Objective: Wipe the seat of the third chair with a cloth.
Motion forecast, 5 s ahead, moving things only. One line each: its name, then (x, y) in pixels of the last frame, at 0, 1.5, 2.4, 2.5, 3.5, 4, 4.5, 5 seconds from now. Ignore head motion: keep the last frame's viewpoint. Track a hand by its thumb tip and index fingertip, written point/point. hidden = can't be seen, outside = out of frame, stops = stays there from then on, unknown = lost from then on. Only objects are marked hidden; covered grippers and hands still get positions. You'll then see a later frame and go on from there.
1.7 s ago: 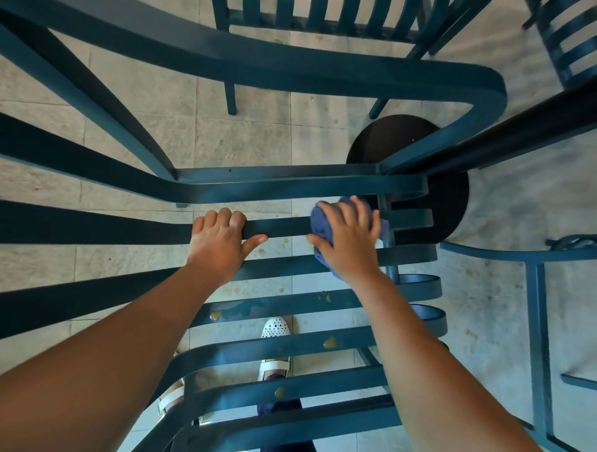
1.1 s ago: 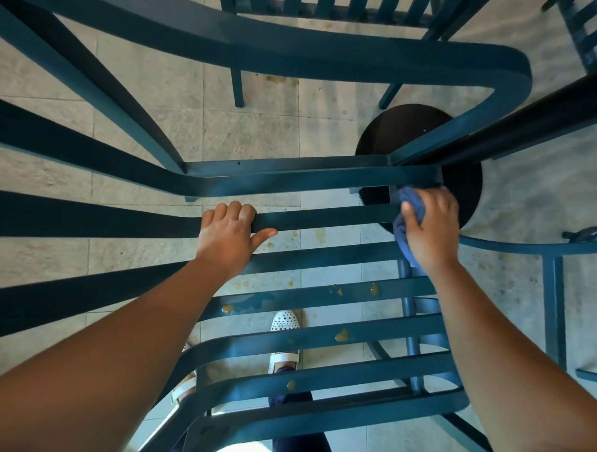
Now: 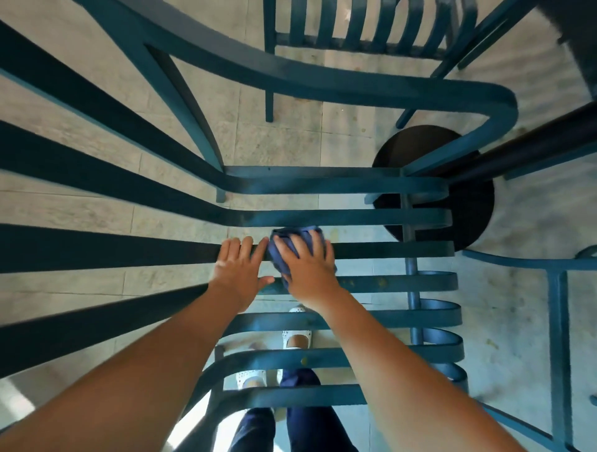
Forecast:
blue cloth: (294, 247) (320, 252) (381, 252) (407, 251) (288, 279) (285, 281) (388, 280) (413, 279)
left hand: (276, 270)/(260, 231) (285, 260)/(270, 239) (314, 260)/(289, 251) (313, 259)/(289, 248) (263, 314)/(261, 246) (272, 309)/(266, 254) (295, 293)/(283, 266) (351, 283)/(344, 265)
right hand: (280, 279)/(278, 237) (313, 262)/(311, 241) (371, 253)/(372, 240) (400, 245)/(404, 239) (269, 323)/(276, 282) (266, 300)/(267, 270) (371, 295)/(384, 260) (391, 281)/(403, 270)

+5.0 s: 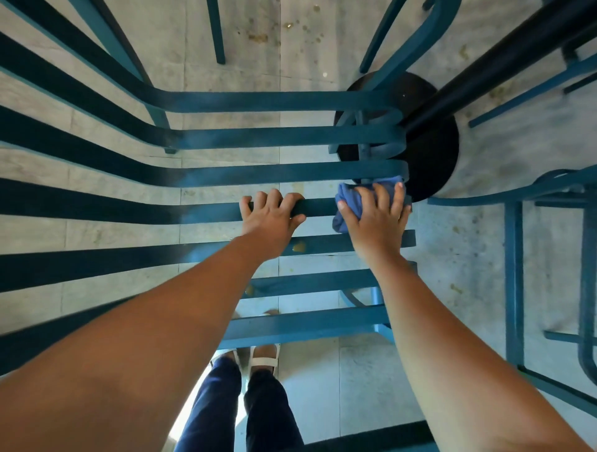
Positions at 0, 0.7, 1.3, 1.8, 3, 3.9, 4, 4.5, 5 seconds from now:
blue cloth: (366, 201) (342, 252) (237, 252) (273, 258) (378, 246) (267, 291) (238, 290) (280, 299) (331, 292)
left hand: (299, 208)/(294, 192) (259, 267)/(250, 214) (220, 307)/(204, 224) (237, 272)/(215, 229) (286, 250)/(278, 228) (213, 335)/(202, 253) (205, 341)/(200, 254) (239, 340)/(211, 256) (279, 305)/(259, 285)
right hand: (341, 202)/(357, 196) (323, 232)/(347, 204) (197, 284)/(196, 244) (254, 261)/(255, 233) (393, 221)/(403, 224) (223, 318)/(239, 263) (191, 332)/(199, 268) (249, 335)/(253, 271) (295, 300)/(312, 260)

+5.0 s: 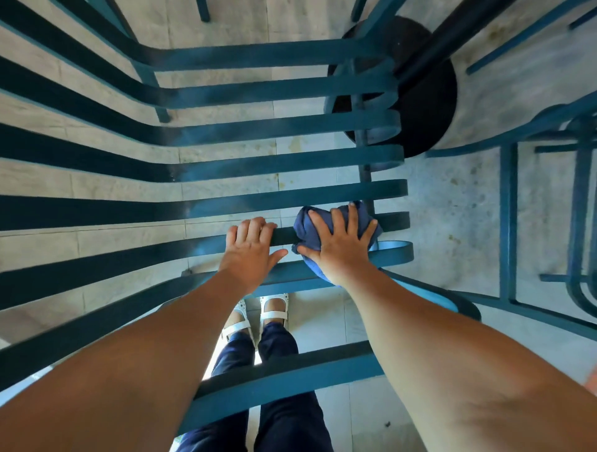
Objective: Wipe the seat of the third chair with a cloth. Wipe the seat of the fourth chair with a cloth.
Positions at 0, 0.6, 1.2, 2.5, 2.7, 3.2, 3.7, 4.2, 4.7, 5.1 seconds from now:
blue cloth: (331, 235) (366, 227) (386, 226) outside outside outside outside outside outside outside
left hand: (284, 249)/(264, 235) (317, 239)/(303, 224) (323, 236)/(304, 223) outside/(593, 346) outside outside outside outside outside outside
right hand: (298, 244)/(312, 207) (325, 215)/(353, 201) (368, 217)/(392, 200) outside outside outside outside outside outside outside

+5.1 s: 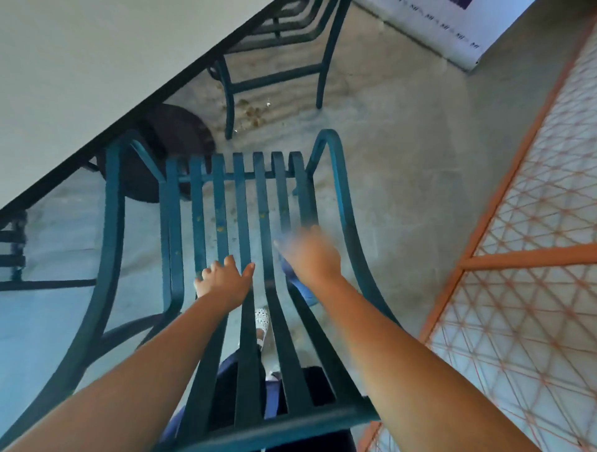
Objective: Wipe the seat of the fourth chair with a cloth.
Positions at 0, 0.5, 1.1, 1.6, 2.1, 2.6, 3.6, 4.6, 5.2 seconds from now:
blue cloth: (297, 275) (288, 238) (233, 246) (194, 253) (175, 274) (184, 253) (183, 234) (190, 171) (203, 229)
left hand: (251, 263)/(228, 259) (236, 253)/(235, 268) (232, 272)/(200, 274) (211, 274)/(171, 286) (198, 275)/(159, 289) (197, 259)/(162, 277) (181, 259)/(174, 272) (199, 224)/(161, 234) (224, 257)/(175, 274)
right hand: (277, 240)/(298, 234) (273, 230)/(284, 220) (225, 248)/(223, 234) (192, 257)/(174, 249) (201, 282)/(172, 286) (193, 253)/(166, 258) (175, 240)/(164, 234) (182, 166)/(182, 155) (207, 247)/(180, 237)

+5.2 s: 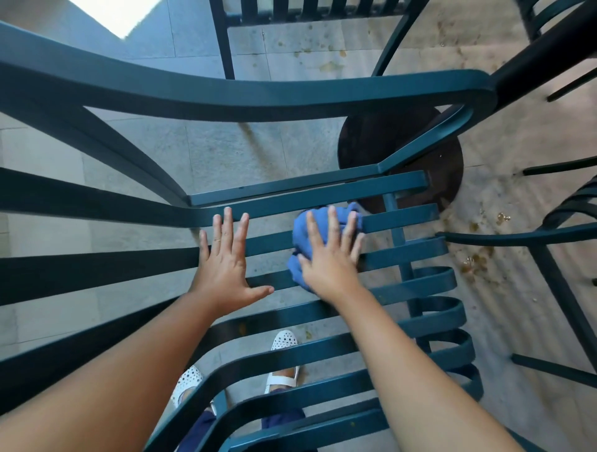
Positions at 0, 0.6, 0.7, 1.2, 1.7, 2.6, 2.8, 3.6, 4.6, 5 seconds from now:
blue cloth: (322, 240) (270, 253) (303, 247) (267, 276) (373, 251) (427, 239) (399, 252) (261, 303) (309, 315) (360, 298)
left hand: (278, 284)/(242, 211) (260, 297)/(240, 223) (266, 285)/(245, 223) (244, 275)/(246, 258) (344, 272)/(328, 266) (349, 276)/(338, 239) (334, 313)/(314, 253) (243, 383)/(260, 297) (286, 324)/(265, 306) (313, 313)/(290, 296)
right hand: (292, 251)/(305, 207) (267, 276)/(260, 238) (298, 265)/(299, 228) (276, 295)/(257, 256) (353, 261)/(366, 238) (436, 232)/(443, 226) (392, 275)/(393, 239) (228, 355)/(234, 298) (297, 324)/(317, 287) (338, 299)/(375, 278)

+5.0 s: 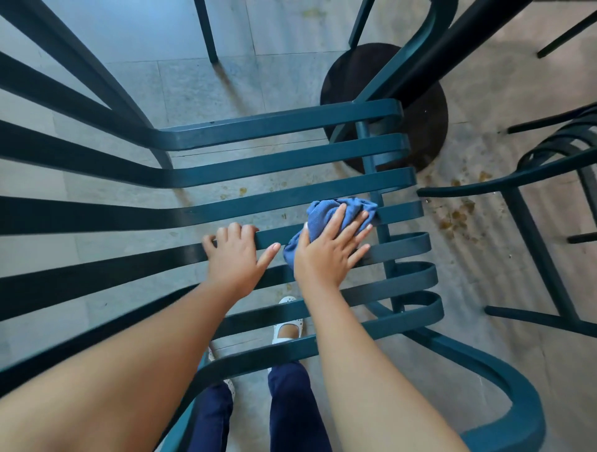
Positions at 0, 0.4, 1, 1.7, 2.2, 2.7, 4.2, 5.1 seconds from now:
blue cloth: (328, 226) (355, 222) (390, 213) (295, 266) (204, 260) (279, 266) (399, 242) (257, 292)
left hand: (281, 239)/(260, 227) (310, 230)/(287, 225) (305, 231)/(284, 227) (229, 306)/(213, 238) (195, 269)/(185, 237) (258, 286)/(247, 239) (335, 272)/(321, 246) (231, 341)/(223, 269)
right hand: (306, 228)/(343, 207) (332, 219)/(370, 200) (394, 196)/(408, 191) (288, 281)/(301, 239) (191, 302)/(193, 254) (261, 285)/(282, 237) (387, 246)/(398, 223) (239, 340)/(226, 299)

